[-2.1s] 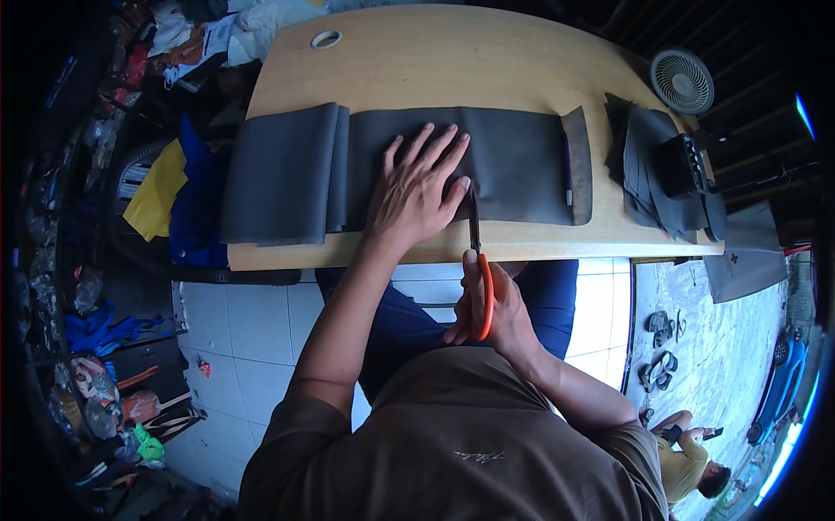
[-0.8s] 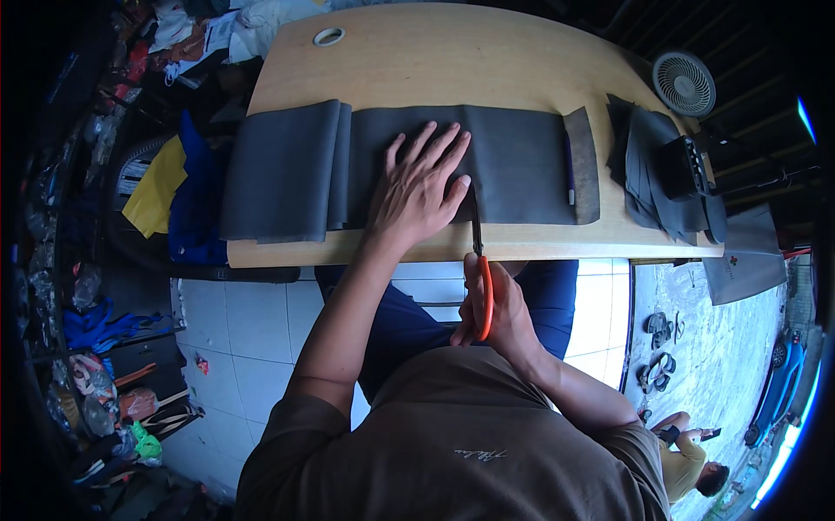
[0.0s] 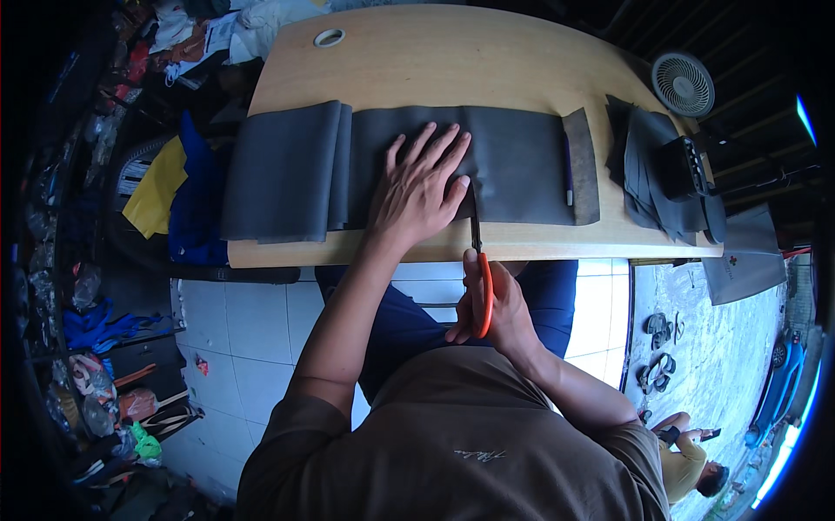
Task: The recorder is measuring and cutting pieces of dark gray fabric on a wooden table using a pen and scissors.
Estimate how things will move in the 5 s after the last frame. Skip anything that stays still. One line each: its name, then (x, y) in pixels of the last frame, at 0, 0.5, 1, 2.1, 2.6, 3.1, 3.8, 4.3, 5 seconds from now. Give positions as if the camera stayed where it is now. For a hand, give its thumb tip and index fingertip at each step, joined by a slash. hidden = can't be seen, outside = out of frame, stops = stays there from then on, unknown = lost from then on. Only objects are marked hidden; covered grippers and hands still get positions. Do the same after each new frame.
orange-handled scissors: (480, 258) (480, 257) (481, 252) (481, 240) (482, 241) (483, 238) (484, 223) stops
right hand: (471, 247)/(469, 284) (469, 245)/(470, 284) (467, 247)/(468, 280) (469, 236)/(464, 266) (472, 237)/(464, 265) (472, 225)/(466, 267) (477, 212)/(466, 258) stops

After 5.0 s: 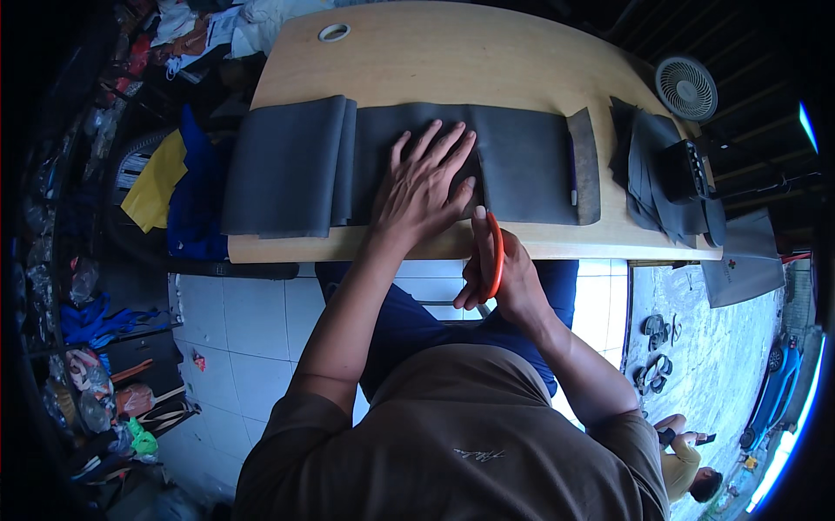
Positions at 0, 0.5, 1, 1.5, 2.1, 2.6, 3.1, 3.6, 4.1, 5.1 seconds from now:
orange-handled scissors: (489, 219) (492, 209) (490, 210) (492, 204) (491, 200) (490, 201) (490, 196) (491, 193) (490, 195) (500, 221)
right hand: (485, 206)/(470, 253) (487, 193)/(471, 247) (488, 199)/(471, 252) (487, 192)/(467, 239) (484, 187)/(462, 230) (486, 189)/(461, 228) (479, 183)/(459, 221) (481, 182)/(458, 213) (481, 186)/(465, 224) (501, 211)/(480, 236)

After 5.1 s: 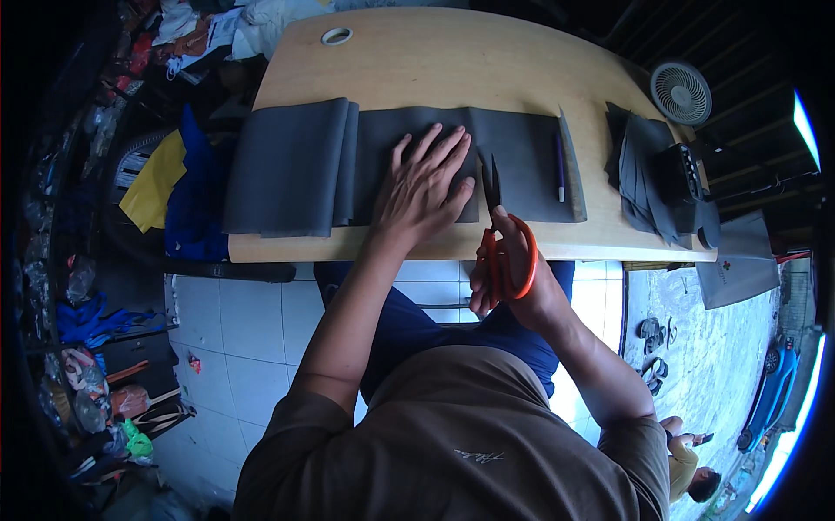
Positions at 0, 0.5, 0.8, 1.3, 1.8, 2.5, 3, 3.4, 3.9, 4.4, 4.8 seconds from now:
orange-handled scissors: (498, 223) (495, 204) (494, 209) (493, 192) (489, 177) (488, 175) (488, 176) (485, 175) (487, 176) (487, 173) (486, 169)
right hand: (499, 213)/(478, 238) (502, 188)/(480, 231) (503, 194)/(483, 235) (493, 176)/(474, 218) (487, 168)/(470, 215) (482, 169)/(468, 213) (469, 192)/(473, 209) (467, 197)/(472, 211) (466, 198)/(474, 209) (479, 170)/(464, 209) (478, 157)/(473, 214)

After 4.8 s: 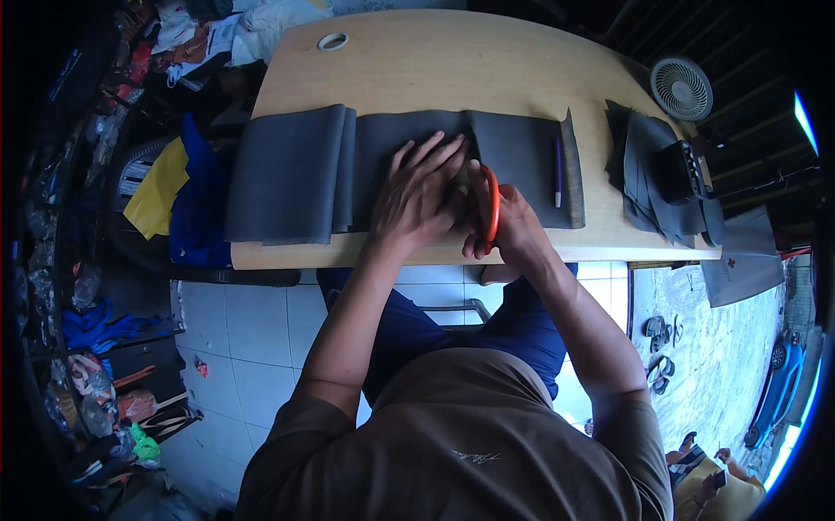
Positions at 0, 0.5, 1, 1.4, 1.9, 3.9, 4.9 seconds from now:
left hand: (458, 185)/(462, 139) (460, 183)/(461, 140) (459, 184)/(460, 141) (461, 185)/(465, 148) (460, 185)/(463, 153) stops
right hand: (475, 160)/(472, 217) (474, 157)/(462, 209) (465, 189)/(462, 200) (477, 149)/(465, 207) (475, 146)/(469, 209) (476, 136)/(472, 200) (456, 173)/(452, 163)

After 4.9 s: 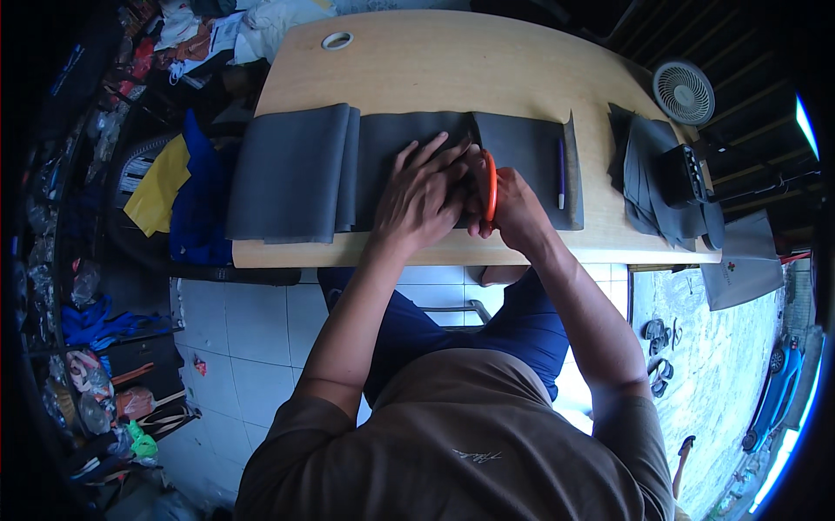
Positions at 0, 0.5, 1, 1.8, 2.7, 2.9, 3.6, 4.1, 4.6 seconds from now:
orange-handled scissors: (487, 158) (487, 151) (489, 153) (546, 141) (620, 152) (621, 154) (589, 151) (554, 156) (590, 129)
small dark gray fabric piece: (532, 167) (532, 167) (532, 167) (571, 139) (569, 159) (572, 158) (547, 163) (533, 164) (542, 168)
left hand: (464, 182)/(467, 156) (466, 184)/(473, 147) (467, 180)/(473, 151) (480, 190)/(489, 156) (477, 188)/(471, 143) (478, 187)/(473, 142) (485, 201)/(502, 175) (488, 204)/(493, 186) (485, 203)/(489, 190)
right hand: (460, 173)/(456, 164) (475, 138)/(469, 188) (464, 179)/(462, 156) (542, 129)/(538, 164) (614, 141)/(601, 163) (610, 147)/(606, 163) (576, 150)/(579, 168) (543, 167)/(556, 167) (586, 136)/(598, 148)

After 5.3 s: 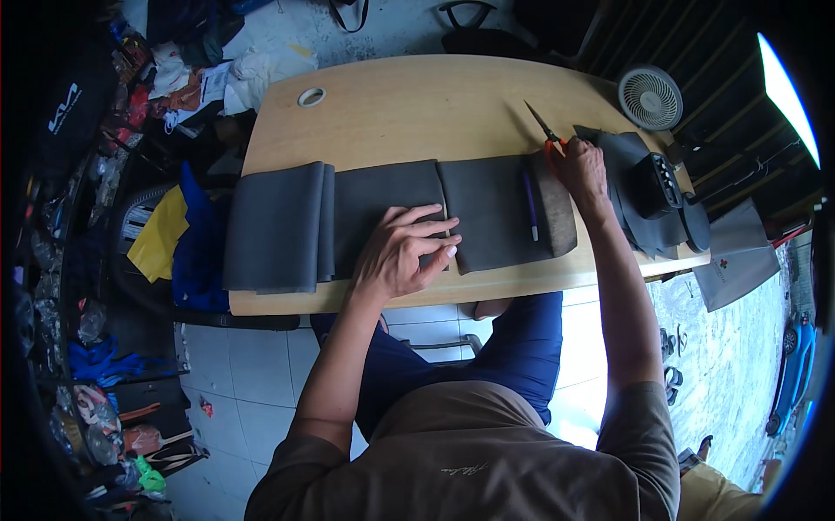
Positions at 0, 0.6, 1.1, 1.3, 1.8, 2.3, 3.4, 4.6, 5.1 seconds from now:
orange-handled scissors: (555, 138) (497, 122) (500, 122) (494, 123) stops
long folded dark gray fabric strip: (326, 224) (326, 224) (326, 224) (326, 224) (326, 224) (326, 224) (326, 224) (314, 237) (297, 235)
purple pen: (531, 206) (531, 206) (531, 206) (531, 206) (531, 206) (531, 206) (558, 181) hidden hidden
left hand: (452, 247)/(454, 237) (452, 250)/(457, 240) (452, 252)/(457, 241) (449, 253)/(453, 241) (449, 253)/(455, 241) (449, 253)/(455, 241) (456, 242)/(462, 204) (288, 235)/(268, 218) (177, 245)/(161, 241)
right hand: (548, 144)/(566, 145) (499, 127)/(502, 115) (507, 120)/(508, 113) (509, 121)/(508, 117) (510, 124)/(507, 116) (507, 127)/(501, 114) (562, 193)/(566, 178) (460, 219)/(464, 196) (473, 220)/(477, 196)

